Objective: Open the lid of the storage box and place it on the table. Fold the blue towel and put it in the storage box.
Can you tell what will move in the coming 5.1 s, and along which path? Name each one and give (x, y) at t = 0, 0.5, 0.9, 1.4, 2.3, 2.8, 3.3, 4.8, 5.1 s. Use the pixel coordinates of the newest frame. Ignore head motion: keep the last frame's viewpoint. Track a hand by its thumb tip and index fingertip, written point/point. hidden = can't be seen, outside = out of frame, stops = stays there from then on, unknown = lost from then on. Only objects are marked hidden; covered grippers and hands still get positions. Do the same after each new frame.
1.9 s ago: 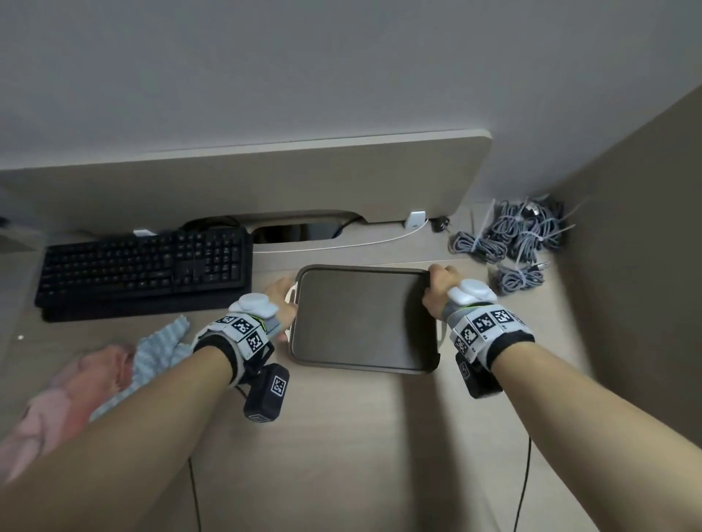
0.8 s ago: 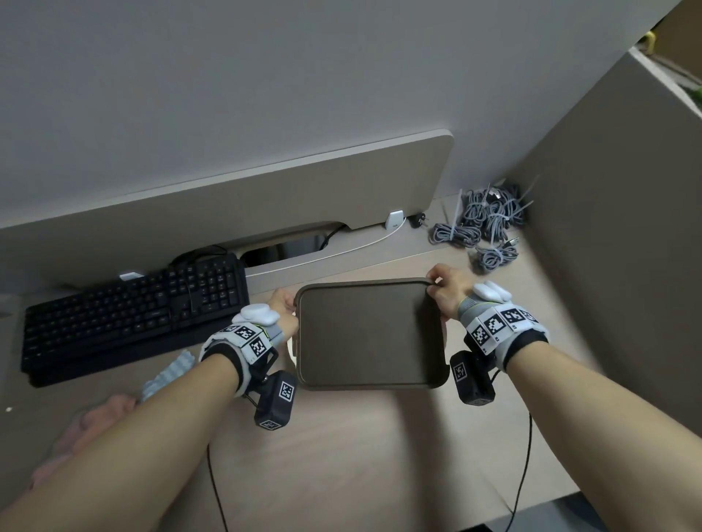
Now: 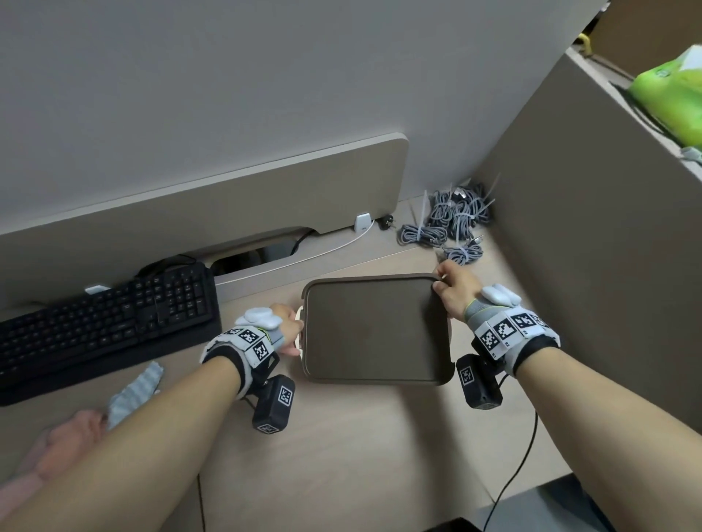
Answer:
dark grey box lid: (376, 330) (358, 327) (345, 308) (428, 304) (423, 329) (387, 318) stops
cream storage box: (375, 337) (357, 334) (317, 356) (304, 315) (298, 320) (264, 333) stops
blue striped towel: (135, 395) (135, 395) (135, 395) (135, 395) (135, 395) (135, 395) (135, 395) (8, 481) (79, 442)
left hand: (300, 324)/(297, 328) (280, 328)/(275, 336) (253, 332)/(258, 334) (233, 323)/(233, 320) (228, 351)/(234, 332) unknown
right hand: (436, 283)/(435, 280) (409, 277)/(407, 272) (412, 273)/(409, 271) (487, 328)/(485, 321) (453, 321)/(467, 329) (319, 305)/(333, 317) (154, 398)/(165, 402) (36, 405)/outside (38, 408)/(14, 418)

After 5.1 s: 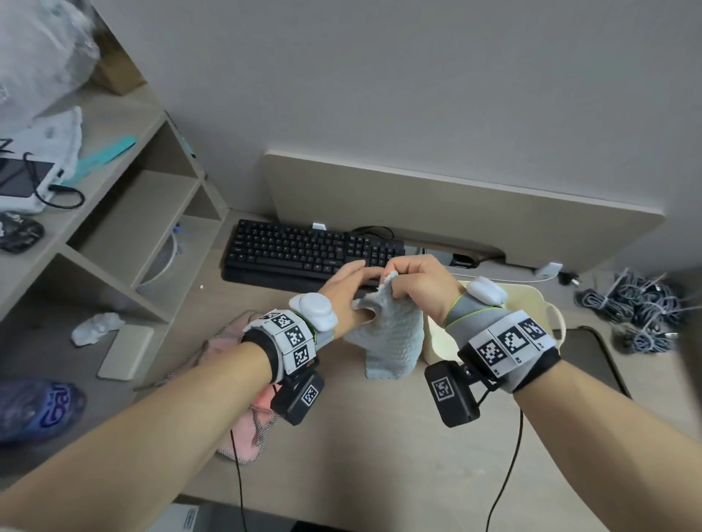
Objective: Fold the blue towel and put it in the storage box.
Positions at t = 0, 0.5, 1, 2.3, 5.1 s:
blue striped towel: (392, 331) (376, 326) (347, 272) (365, 395) (381, 416)
left hand: (373, 313)/(383, 277) (326, 333)/(323, 328) (292, 270)/(276, 276) (307, 361)/(310, 349) (319, 404)/(313, 405)
right hand: (394, 294)/(387, 292) (402, 278)/(404, 275) (413, 249)/(411, 244) (428, 371)/(431, 385) (441, 397)/(441, 402)

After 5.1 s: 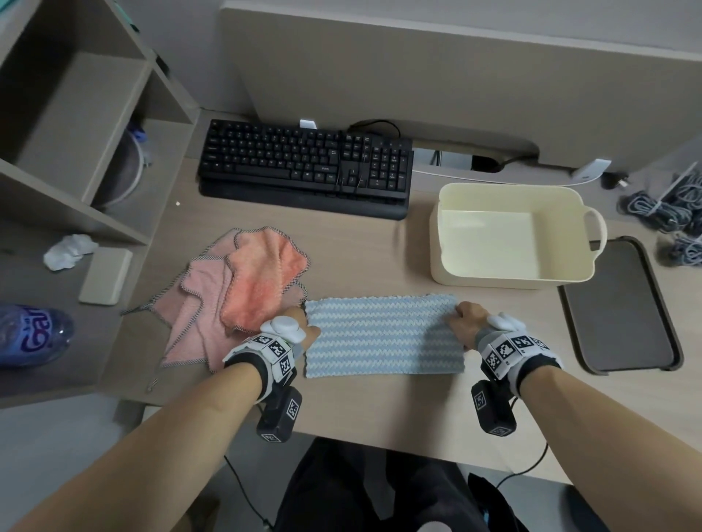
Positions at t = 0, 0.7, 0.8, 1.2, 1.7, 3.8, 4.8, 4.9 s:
blue striped towel: (383, 336) (386, 335) (387, 334) (387, 335) (353, 330) (341, 343) (391, 270) (391, 264)
left hand: (315, 325)/(308, 326) (330, 331)/(326, 323) (348, 344)/(351, 324) (361, 360)/(369, 326) (337, 342)/(341, 311) (316, 357)/(306, 359) (383, 270)/(375, 277) (379, 268)/(375, 264)
right hand: (449, 317)/(449, 321) (452, 317)/(458, 329) (449, 325)/(456, 328) (439, 331)/(449, 324) (377, 312)/(383, 306) (370, 342)/(377, 339) (416, 274)/(405, 251) (421, 268)/(411, 249)

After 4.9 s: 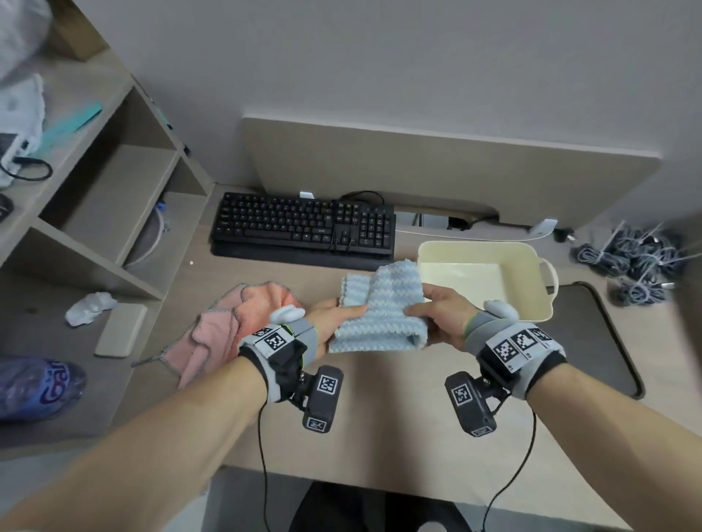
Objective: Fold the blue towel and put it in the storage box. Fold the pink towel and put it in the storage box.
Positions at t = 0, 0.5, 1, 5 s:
blue striped towel: (380, 309) (414, 293) (467, 272) (456, 268)
salmon pink towel: (263, 307) (263, 307) (263, 307) (249, 326)
left hand: (370, 312)/(367, 310) (368, 298)/(389, 282) (448, 269)/(443, 260) (239, 345)/(239, 343)
right hand: (405, 312)/(396, 296) (447, 293)/(441, 286) (498, 245)/(485, 264) (271, 304)/(264, 309)

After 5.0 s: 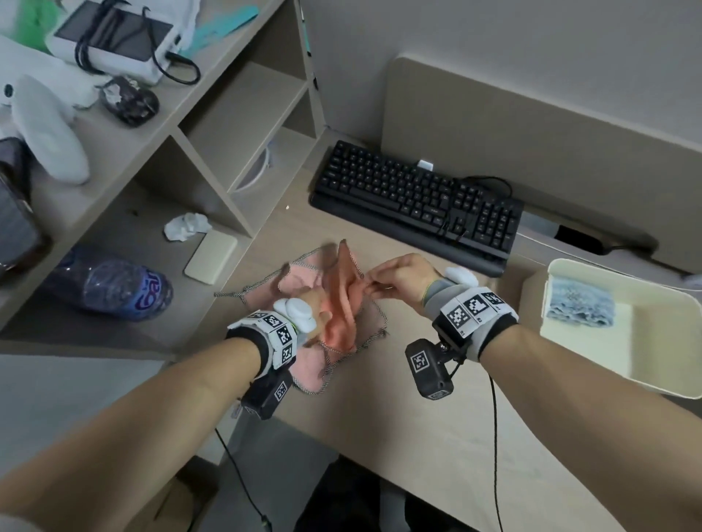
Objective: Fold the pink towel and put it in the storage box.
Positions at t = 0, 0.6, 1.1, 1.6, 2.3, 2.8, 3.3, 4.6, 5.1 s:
salmon pink towel: (342, 298) (430, 341) (458, 313) (485, 310) (453, 362) (442, 350) (439, 355) (448, 334) (448, 330)
left hand: (323, 313)/(324, 311) (410, 300)/(402, 299) (391, 271)/(394, 261) (406, 295)/(403, 292) (393, 335)/(390, 328) (390, 312)/(389, 309) (393, 319)/(382, 323) (381, 309)/(392, 299) (388, 297)/(386, 296)
right hand: (374, 284)/(368, 288) (467, 294)/(466, 294) (505, 271)/(490, 268) (512, 294)/(508, 294) (494, 356)/(487, 348) (489, 344)/(490, 331) (475, 345)/(477, 336) (498, 334)/(475, 325) (494, 340)/(490, 343)

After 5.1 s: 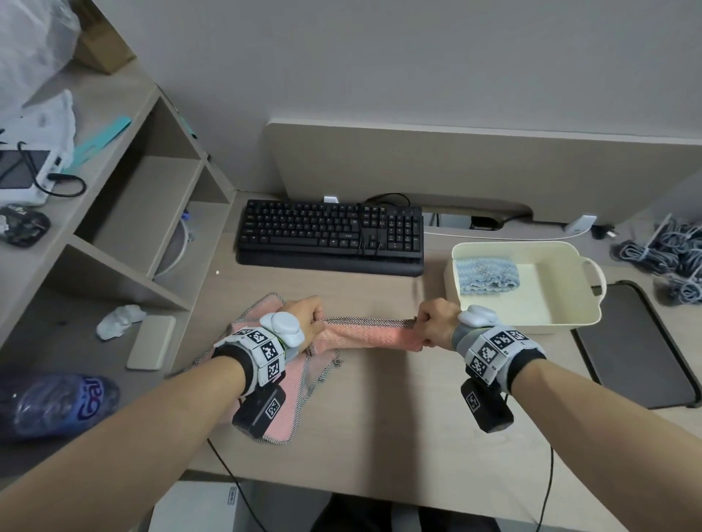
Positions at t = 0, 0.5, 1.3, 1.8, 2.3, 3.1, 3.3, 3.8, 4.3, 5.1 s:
salmon pink towel: (369, 335) (374, 336) (399, 389) (397, 385) (401, 389) (379, 343) (388, 332) (476, 299) (546, 266) (558, 268)
left hand: (322, 324)/(318, 323) (320, 327)/(325, 322) (342, 392)/(359, 377) (348, 376)/(333, 372) (360, 385)/(348, 375) (377, 324)/(370, 329) (376, 294)/(385, 319) (453, 310)/(449, 284) (531, 274)/(522, 262) (534, 272)/(529, 257)
right hand: (423, 330)/(419, 334) (440, 327)/(418, 326) (447, 390)/(448, 387) (436, 373)/(454, 364) (433, 375)/(440, 370) (384, 329)/(388, 330) (386, 317)/(394, 323) (485, 279)/(487, 280) (580, 253)/(580, 260) (595, 262)/(597, 259)

